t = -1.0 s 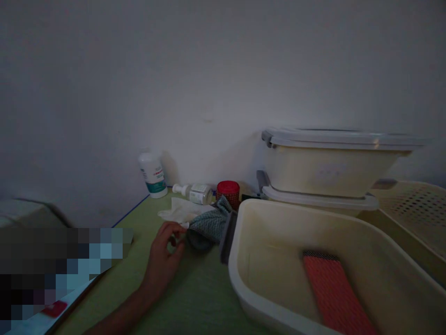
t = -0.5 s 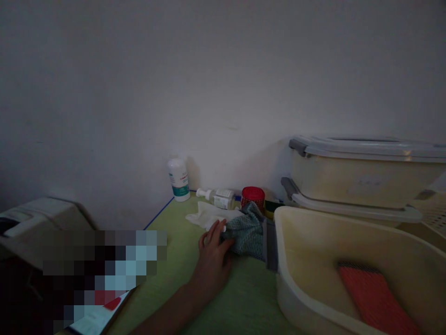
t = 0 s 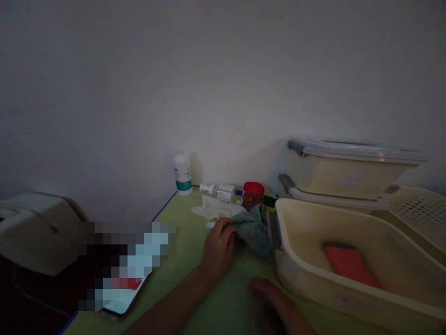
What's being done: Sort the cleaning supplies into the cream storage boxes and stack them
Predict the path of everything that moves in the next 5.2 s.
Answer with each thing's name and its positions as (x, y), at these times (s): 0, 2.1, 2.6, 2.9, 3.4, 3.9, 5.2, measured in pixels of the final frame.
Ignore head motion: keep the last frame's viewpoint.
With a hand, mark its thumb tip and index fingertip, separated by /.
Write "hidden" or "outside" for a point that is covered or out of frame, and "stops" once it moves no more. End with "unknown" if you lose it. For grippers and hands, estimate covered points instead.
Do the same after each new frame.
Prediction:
grey-green cleaning cloth: (252, 230) (236, 250) (223, 261) (213, 243) (198, 215) (227, 225) (207, 198)
left hand: (229, 231)/(238, 231) (222, 220)/(224, 232) (205, 210)/(210, 212) unknown

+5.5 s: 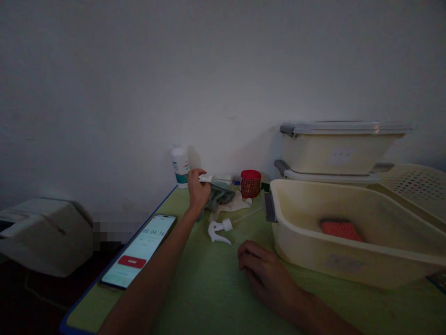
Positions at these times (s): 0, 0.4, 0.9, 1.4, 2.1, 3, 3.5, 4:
grey-green cleaning cloth: (218, 196) (207, 203) stops
white rubber glove: (236, 203) (239, 200) (226, 179) (217, 194) (219, 174) (247, 205) stops
left hand: (207, 185)/(210, 176) (235, 207)/(236, 205) (218, 163)/(211, 166) (207, 185)/(205, 185) (206, 163)/(210, 159) (248, 177)/(239, 161) (257, 183)/(240, 164) (237, 169)/(230, 168)
right hand: (250, 268)/(242, 275) (249, 270)/(240, 276) (248, 271)/(239, 278) (247, 270)/(239, 278) (247, 271)/(238, 278) (243, 273)/(237, 279) (243, 276)/(238, 281) (247, 269)/(238, 273)

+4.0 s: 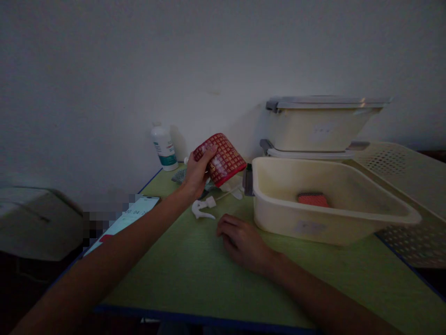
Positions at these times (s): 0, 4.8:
red roll with gold print: (221, 159) (217, 230)
left hand: (216, 144)/(212, 144) (218, 204)/(217, 204)
right hand: (227, 237)/(217, 241) (210, 254)/(226, 195)

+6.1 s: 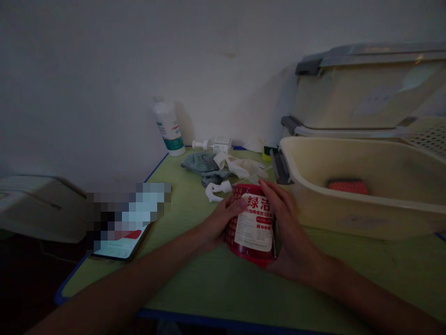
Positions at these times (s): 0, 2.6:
right hand: (242, 248)/(259, 181) (246, 248)/(268, 191)

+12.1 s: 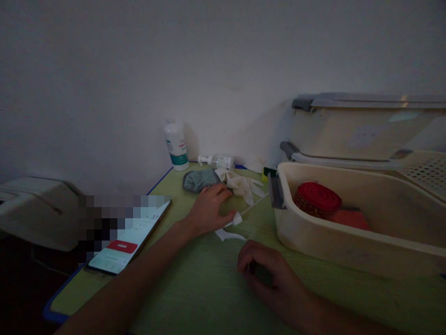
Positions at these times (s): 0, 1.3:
left hand: (233, 209)/(234, 198) (232, 206)/(237, 208)
right hand: (250, 271)/(244, 277) (251, 279)/(241, 287)

